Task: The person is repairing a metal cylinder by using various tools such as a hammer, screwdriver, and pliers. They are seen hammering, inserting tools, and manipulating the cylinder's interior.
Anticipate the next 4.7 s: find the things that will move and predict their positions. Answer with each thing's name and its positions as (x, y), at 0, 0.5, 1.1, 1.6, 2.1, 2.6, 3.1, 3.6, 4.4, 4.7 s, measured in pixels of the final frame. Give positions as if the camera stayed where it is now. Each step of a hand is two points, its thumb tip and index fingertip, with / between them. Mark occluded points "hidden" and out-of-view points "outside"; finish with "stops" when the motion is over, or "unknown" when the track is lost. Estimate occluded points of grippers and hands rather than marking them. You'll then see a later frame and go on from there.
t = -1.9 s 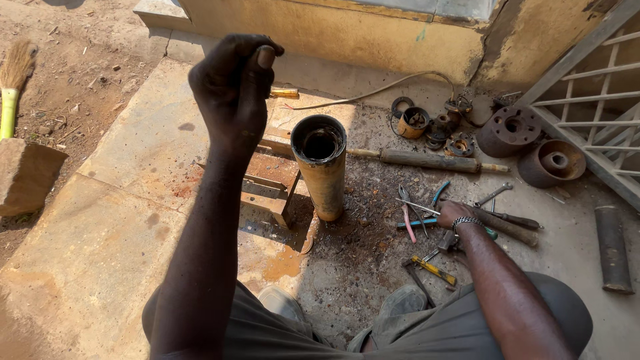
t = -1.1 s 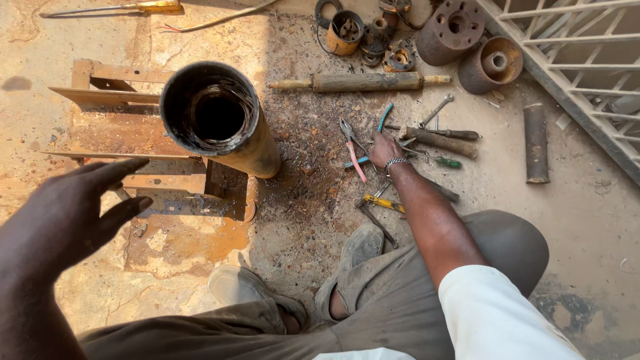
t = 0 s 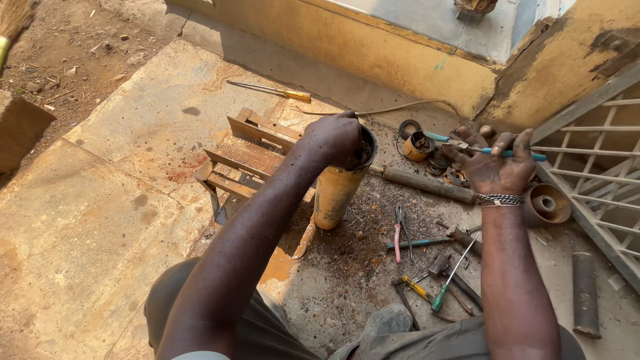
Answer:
teal-handled cutting pliers: (475, 149) (459, 225) (497, 213) (414, 178) (431, 161) (423, 155) (382, 124) (372, 123) (458, 94) (354, 135)
yellowish metal cylinder casing: (340, 182) (339, 182) (345, 196) (345, 196) (344, 176) (341, 176) (341, 178) (340, 177) (339, 179) (336, 179)
left hand: (351, 163)/(354, 152) (353, 157)/(350, 142) (388, 127)/(389, 128) (391, 129)/(385, 113) (348, 156)/(345, 150) (352, 168)/(335, 155) (346, 161)/(335, 150) (343, 162)/(336, 152) (338, 155)/(334, 145) (329, 142)/(335, 130)
right hand: (515, 134)/(490, 150) (519, 199)/(477, 233) (537, 205)/(519, 184) (425, 186)/(421, 147) (428, 152)/(416, 146) (431, 158)/(429, 124) (390, 136)/(390, 107) (383, 140)/(382, 106) (423, 72)/(433, 78) (342, 157)/(359, 119)

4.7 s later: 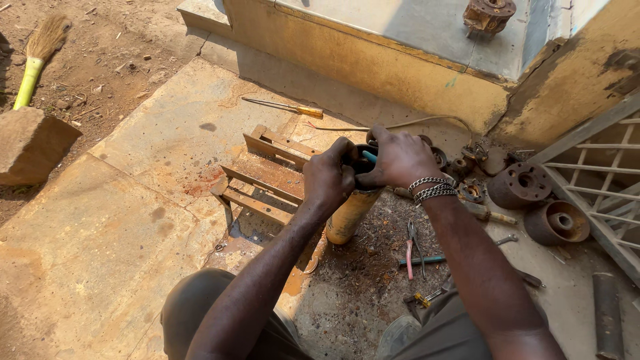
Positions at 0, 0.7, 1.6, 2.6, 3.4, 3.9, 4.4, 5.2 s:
teal-handled cutting pliers: (370, 157) (388, 150) (398, 150) (389, 149) (379, 155) (390, 150) (451, 178) (388, 158)
left hand: (345, 164)/(351, 152) (356, 176)/(365, 167) (359, 179)/(358, 171) (359, 177)/(360, 170) (353, 161)/(359, 146) (355, 163)/(366, 159) (359, 185)/(359, 168) (359, 183)/(356, 166)
right hand: (357, 178)/(375, 141) (379, 156)/(383, 155) (401, 161)/(418, 100) (408, 128)/(420, 84) (374, 184)/(385, 146) (380, 158)/(387, 155) (473, 142)/(470, 152) (388, 166)/(395, 112)

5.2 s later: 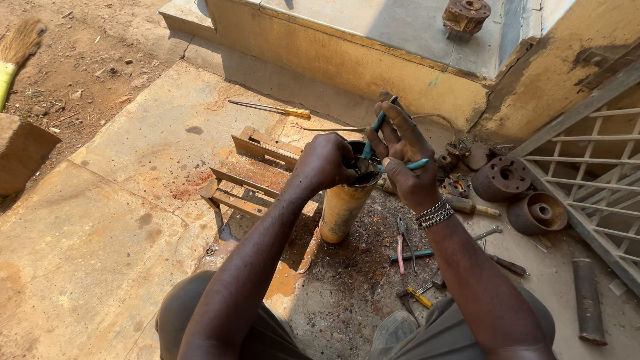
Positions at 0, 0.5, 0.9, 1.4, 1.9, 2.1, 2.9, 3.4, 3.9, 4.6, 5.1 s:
teal-handled cutting pliers: (382, 152) (383, 156) (385, 151) (381, 134) (365, 154) (371, 151) (449, 192) (443, 171) (452, 170) (457, 173) (429, 182)
yellowish metal cylinder casing: (345, 198) (346, 199) (348, 198) (350, 199) (344, 201) (346, 203) (351, 200) (354, 202) (355, 203) (362, 196) (378, 172)
left hand: (353, 180)/(350, 163) (352, 181)/(349, 164) (351, 180)/(350, 169) (347, 163)/(351, 149) (344, 159)/(350, 146) (343, 160)/(354, 150) (357, 181)/(356, 166) (352, 183)/(352, 174) (353, 184)/(360, 180) (358, 173)/(359, 168) (363, 170)/(367, 170)
right hand: (382, 160)/(389, 107) (381, 170)/(376, 146) (398, 136)/(409, 102) (362, 158)/(375, 116) (370, 173)/(366, 149) (373, 167)/(360, 149) (432, 163)/(442, 170) (453, 164)/(444, 142) (461, 159)/(455, 135) (465, 166)/(457, 142) (406, 189)/(404, 164)

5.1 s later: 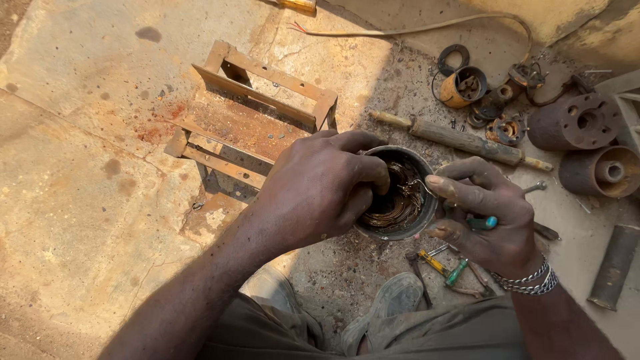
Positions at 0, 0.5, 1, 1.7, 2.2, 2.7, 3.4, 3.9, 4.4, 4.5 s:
teal-handled cutting pliers: (478, 221) (463, 214) (462, 210) (455, 207) (449, 204) (441, 211) (391, 225) (385, 200) (378, 181) (383, 169)
yellowish metal cylinder casing: (392, 195) (406, 190) (408, 189) (400, 192) (385, 190) (355, 205) (344, 207) stops
left hand: (367, 189)/(375, 187) (385, 180)/(379, 175) (393, 176)/(385, 165) (384, 182)/(382, 153) (376, 192)/(371, 165) (359, 193)/(351, 173) (354, 180)/(343, 164) (355, 182)/(342, 164) (351, 187)/(344, 165) (350, 186)/(343, 165)
right hand: (436, 224)/(438, 179) (428, 218)/(429, 189) (428, 212)/(428, 182) (420, 208)/(421, 176) (415, 210)/(413, 175) (424, 211)/(442, 194) (397, 236)/(450, 139) (413, 219)/(412, 95) (389, 154)/(381, 78) (397, 132)/(403, 64)

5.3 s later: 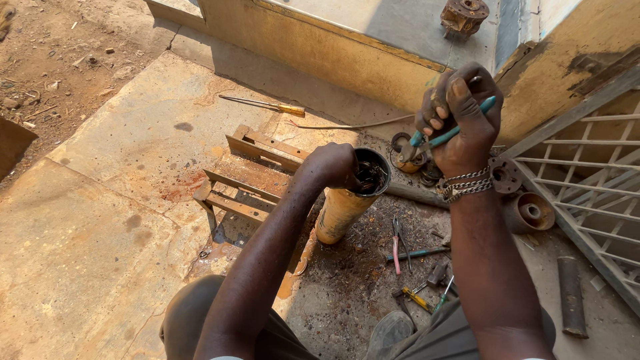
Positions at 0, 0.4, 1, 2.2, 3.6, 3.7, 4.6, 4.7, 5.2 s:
teal-handled cutting pliers: (438, 135) (379, 160) (372, 157) (426, 204) (384, 154) (381, 155) (379, 160) (380, 160) (402, 130)
left hand: (355, 189)/(346, 177) (363, 184)/(349, 169) (358, 174)/(361, 155) (360, 183)/(357, 170) (357, 183)/(349, 169) (358, 183)/(351, 169) (361, 185)/(353, 174) (360, 185)/(353, 174) (363, 181)/(361, 155)
right hand: (435, 93)/(433, 109) (372, 181)/(370, 152) (360, 182)/(372, 159) (417, 167)/(421, 161) (390, 166)/(382, 135) (387, 163)/(381, 136) (387, 131)/(376, 106) (390, 127)/(376, 111) (384, 143)/(395, 125)

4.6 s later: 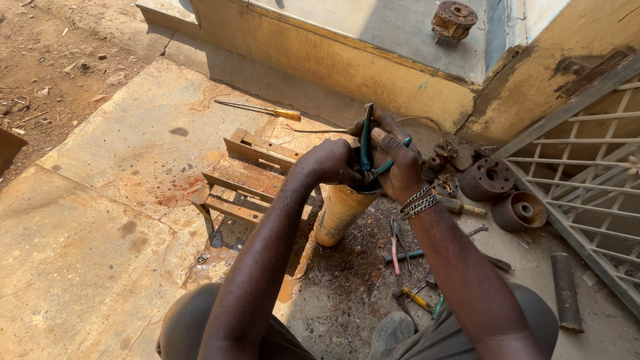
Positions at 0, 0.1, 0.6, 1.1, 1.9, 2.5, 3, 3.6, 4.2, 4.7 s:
teal-handled cutting pliers: (374, 160) (375, 160) (395, 130) (372, 159) (359, 160) (371, 159) (369, 150) (375, 163) (393, 188) (402, 210)
yellowish metal cylinder casing: (344, 204) (345, 204) (347, 201) (344, 205) (347, 205) (349, 206) (351, 210) (355, 215) (356, 203) (354, 213)
left hand: (356, 186)/(348, 175) (355, 186)/(347, 176) (358, 182)/(356, 156) (355, 176)/(352, 142) (357, 173)/(348, 142) (356, 183)/(349, 161) (350, 178)/(335, 158) (349, 176)/(346, 160) (357, 187)/(334, 166) (350, 168)/(369, 161)
right hand: (381, 131)/(369, 107) (383, 128)/(369, 112) (379, 143)/(389, 125) (368, 188)/(369, 148) (362, 178)/(366, 147) (371, 171)/(369, 155) (367, 162)/(370, 157) (372, 177)/(373, 164) (368, 171)/(359, 164) (378, 200)/(379, 194)

